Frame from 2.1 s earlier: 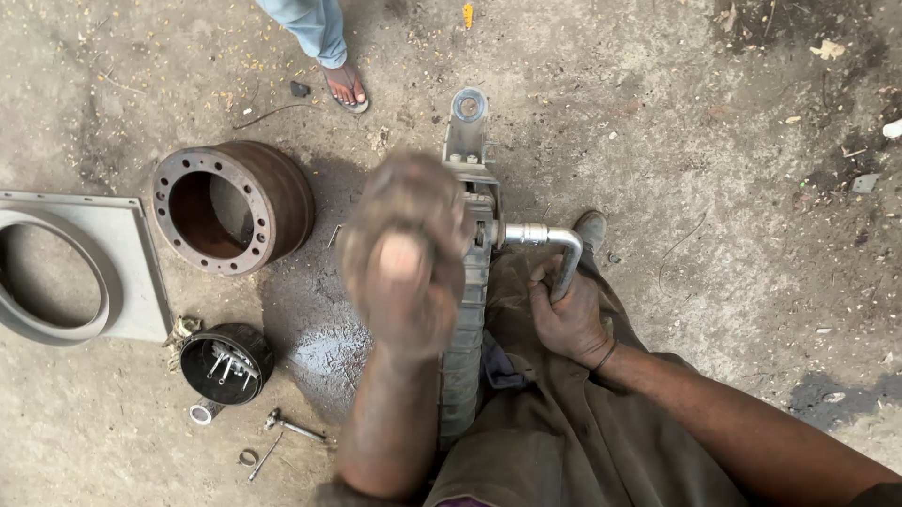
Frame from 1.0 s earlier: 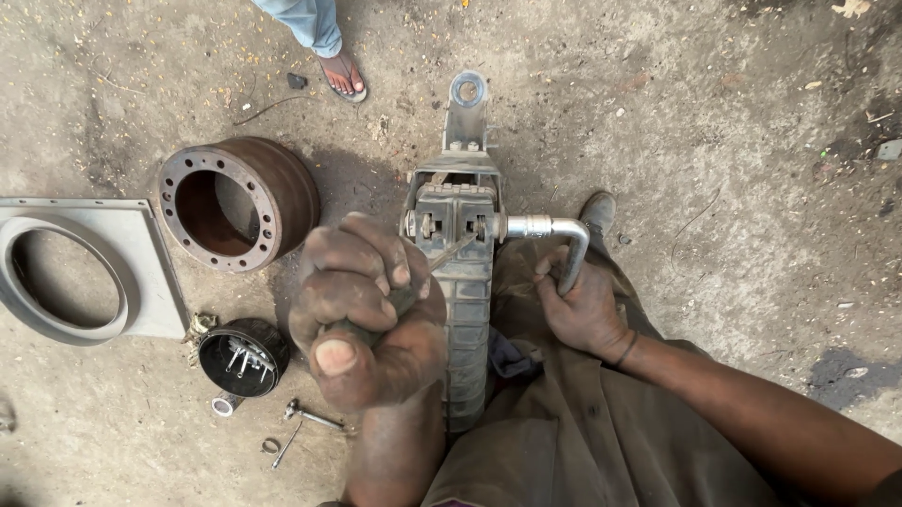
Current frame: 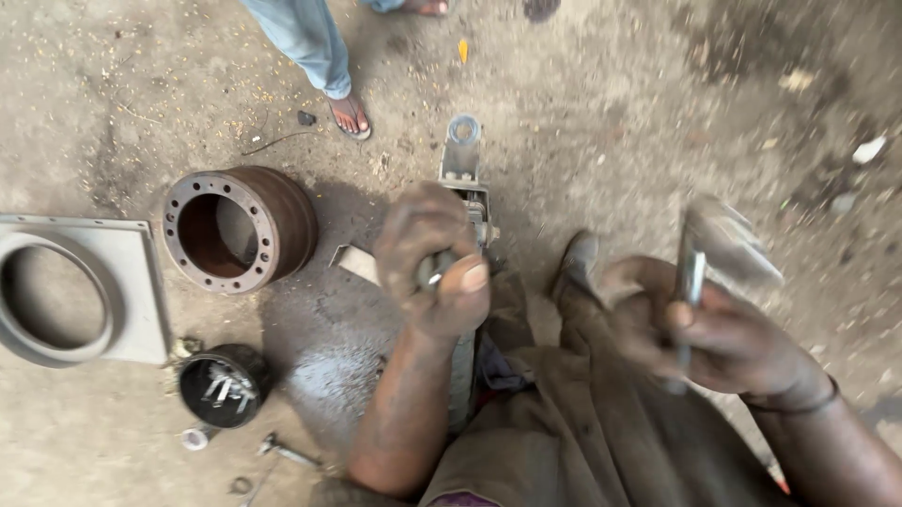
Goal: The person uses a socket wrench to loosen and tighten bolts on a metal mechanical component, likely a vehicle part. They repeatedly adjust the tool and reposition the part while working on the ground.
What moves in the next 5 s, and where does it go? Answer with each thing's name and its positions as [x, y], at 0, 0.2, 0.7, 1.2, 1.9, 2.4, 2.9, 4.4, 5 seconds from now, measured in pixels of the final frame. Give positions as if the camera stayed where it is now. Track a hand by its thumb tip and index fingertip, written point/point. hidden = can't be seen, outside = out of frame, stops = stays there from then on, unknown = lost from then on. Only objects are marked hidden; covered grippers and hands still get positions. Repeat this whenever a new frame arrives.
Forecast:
chrome L-shaped socket wrench: [693, 232] [630, 218] [515, 246] [566, 243] [601, 236] [574, 227] [719, 198] [590, 211] [545, 241]
green-handled screwdriver: [434, 272] [472, 268] [508, 259] [516, 245] [528, 249] [531, 257] [543, 248] [532, 242] [527, 247]
left hand: [485, 245]/[462, 236] [526, 246]/[494, 244] [567, 252]/[527, 235] [570, 230]/[533, 230] [581, 232]/[542, 233] [588, 256]/[544, 228] [595, 236]/[551, 229] [583, 245]/[553, 213] [580, 244]/[549, 216]
right hand: [667, 300]/[607, 282] [619, 289]/[610, 259] [596, 288]/[608, 274] [609, 298]/[618, 269] [603, 273]/[618, 236] [652, 258]/[677, 247] [656, 246]/[655, 215] [644, 243]/[662, 226] [594, 259]/[641, 266]

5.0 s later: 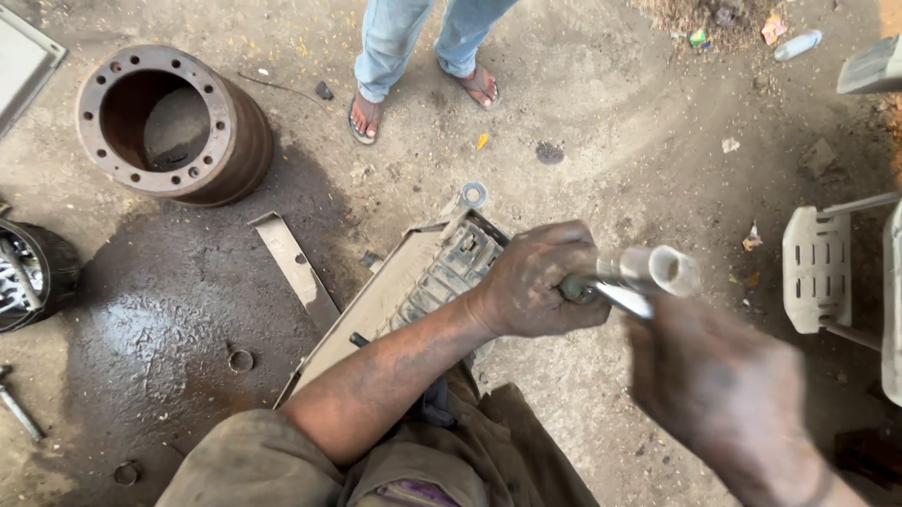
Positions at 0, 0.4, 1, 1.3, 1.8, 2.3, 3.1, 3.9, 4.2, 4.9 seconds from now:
chrome L-shaped socket wrench: [609, 287] [704, 297] [637, 298] [603, 285] [797, 311] [611, 301] [554, 314] [543, 318] [534, 318] [528, 313]
green-handled screwdriver: [575, 289] [582, 287] [580, 286] [575, 285] [584, 287] [555, 270] [567, 277] [564, 271] [560, 269] [563, 252]
left hand: [616, 304]/[606, 276] [620, 304]/[601, 279] [622, 308]/[597, 277] [621, 308]/[605, 274] [627, 293]/[597, 283] [581, 301]/[565, 283] [587, 285]/[550, 294] [581, 278]/[548, 289] [573, 265]/[548, 276] [577, 243]/[549, 257]
right hand: [643, 313]/[666, 333] [676, 329]/[688, 320] [655, 301]/[651, 294] [645, 311]/[657, 317] [668, 311]/[688, 334] [597, 345]/[600, 332] [544, 329]/[532, 337] [532, 332]/[519, 346] [517, 327]/[506, 335] [498, 322]/[505, 330]

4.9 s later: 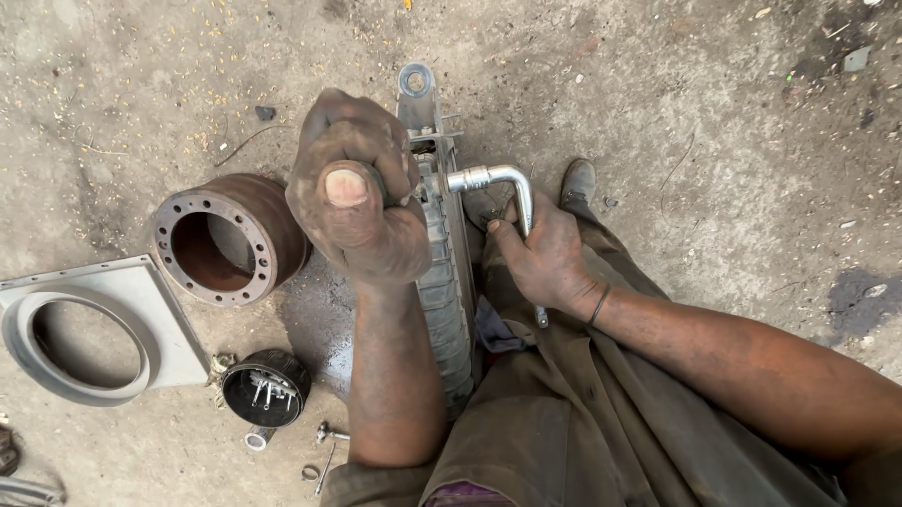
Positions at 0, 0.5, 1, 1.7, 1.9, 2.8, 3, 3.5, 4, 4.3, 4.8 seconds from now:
chrome L-shaped socket wrench: [520, 182] [518, 177] [525, 145] [524, 181] [517, 169] [525, 166] [520, 166] [497, 182] [516, 166] [485, 178] [483, 173]
green-handled screwdriver: [375, 183] [362, 184] [356, 177] [377, 172] [382, 176] hidden hidden hidden hidden [304, 204] [284, 180]
left hand: [344, 184]/[393, 185] [340, 168]/[385, 169] [321, 166]/[380, 177] [344, 170]/[400, 164] [338, 168]/[398, 142] [341, 172]/[394, 141] [334, 175]/[396, 155] [311, 171]/[395, 176] [326, 184]/[400, 183] [230, 163]/[314, 187] [185, 148]/[276, 158]
right hand: [496, 220]/[512, 219] [491, 174]/[495, 170] [466, 26]/outside [528, 265]/[519, 257] [522, 161]/[497, 164] [532, 122]/[520, 145] [512, 156]/[496, 163] [624, 105]/[522, 153] [507, 192]/[523, 169] [496, 158]/[491, 163] [494, 167]/[486, 163]

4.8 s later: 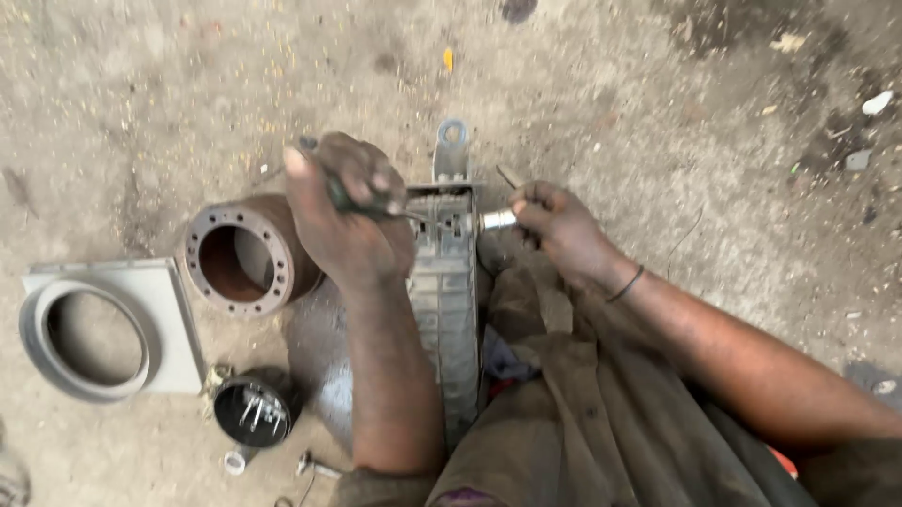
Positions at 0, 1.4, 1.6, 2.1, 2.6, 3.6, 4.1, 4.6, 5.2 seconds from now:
chrome L-shaped socket wrench: [505, 218] [547, 274] [555, 275] [551, 249] [641, 248] [647, 200] [650, 201] [648, 199] [649, 194]
green-handled screwdriver: [352, 200] hidden hidden [482, 277] [563, 327] [570, 264] [572, 268] [571, 266] hidden
left hand: [287, 167]/[349, 183] [366, 87]/[404, 113] [248, 131]/[290, 145] [501, 249]/[483, 239] [617, 325]/[580, 263] [663, 241]/[648, 242] [659, 241]/[645, 243] [656, 245]/[646, 247] [653, 246]/[646, 250]
right hand: [515, 214]/[509, 210] [520, 256]/[524, 247] [519, 253]/[525, 248] [524, 242]/[527, 215] [605, 226]/[598, 240] [500, 206]/[505, 239] [502, 210]/[500, 227] [496, 224]/[498, 217] [498, 214]/[495, 212]

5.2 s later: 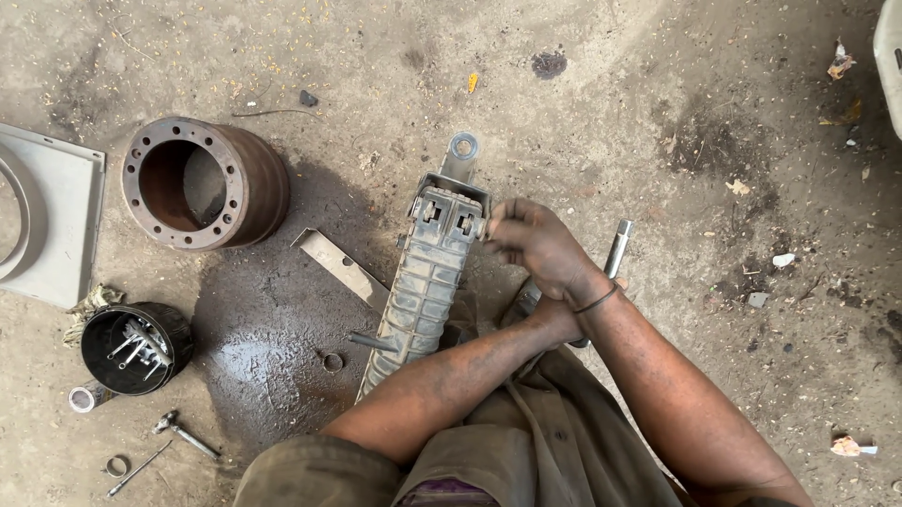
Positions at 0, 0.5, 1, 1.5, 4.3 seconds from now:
chrome L-shaped socket wrench: [615, 259] [627, 246] [603, 288] [586, 232] hidden
small bolt with washer: [482, 228] [539, 228] hidden hidden hidden
left hand: [604, 304]/[596, 306] [603, 301]/[597, 303] [617, 276]/[602, 301] [602, 248]/[593, 269] [345, 452]/[370, 438]
right hand: [497, 226]/[493, 223] [540, 234]/[536, 225] [590, 261]/[590, 282] [616, 291]/[609, 277] unknown

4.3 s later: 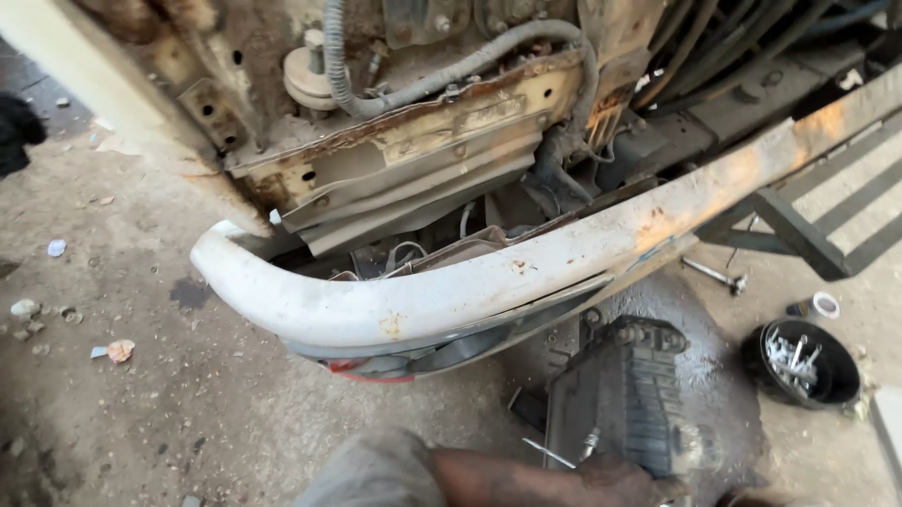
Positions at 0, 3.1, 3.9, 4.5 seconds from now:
chrome L-shaped socket wrench: hidden [587, 476] [654, 487] [607, 366]
green-handled screwdriver: [552, 455] hidden hidden [594, 389]
grey vehicle radiator with brackets: [634, 415] [587, 409] [652, 466] [671, 489]
left hand: [679, 489]/[636, 455] [562, 480]/[603, 455] [642, 505]/[676, 473] [627, 398]/[611, 374]

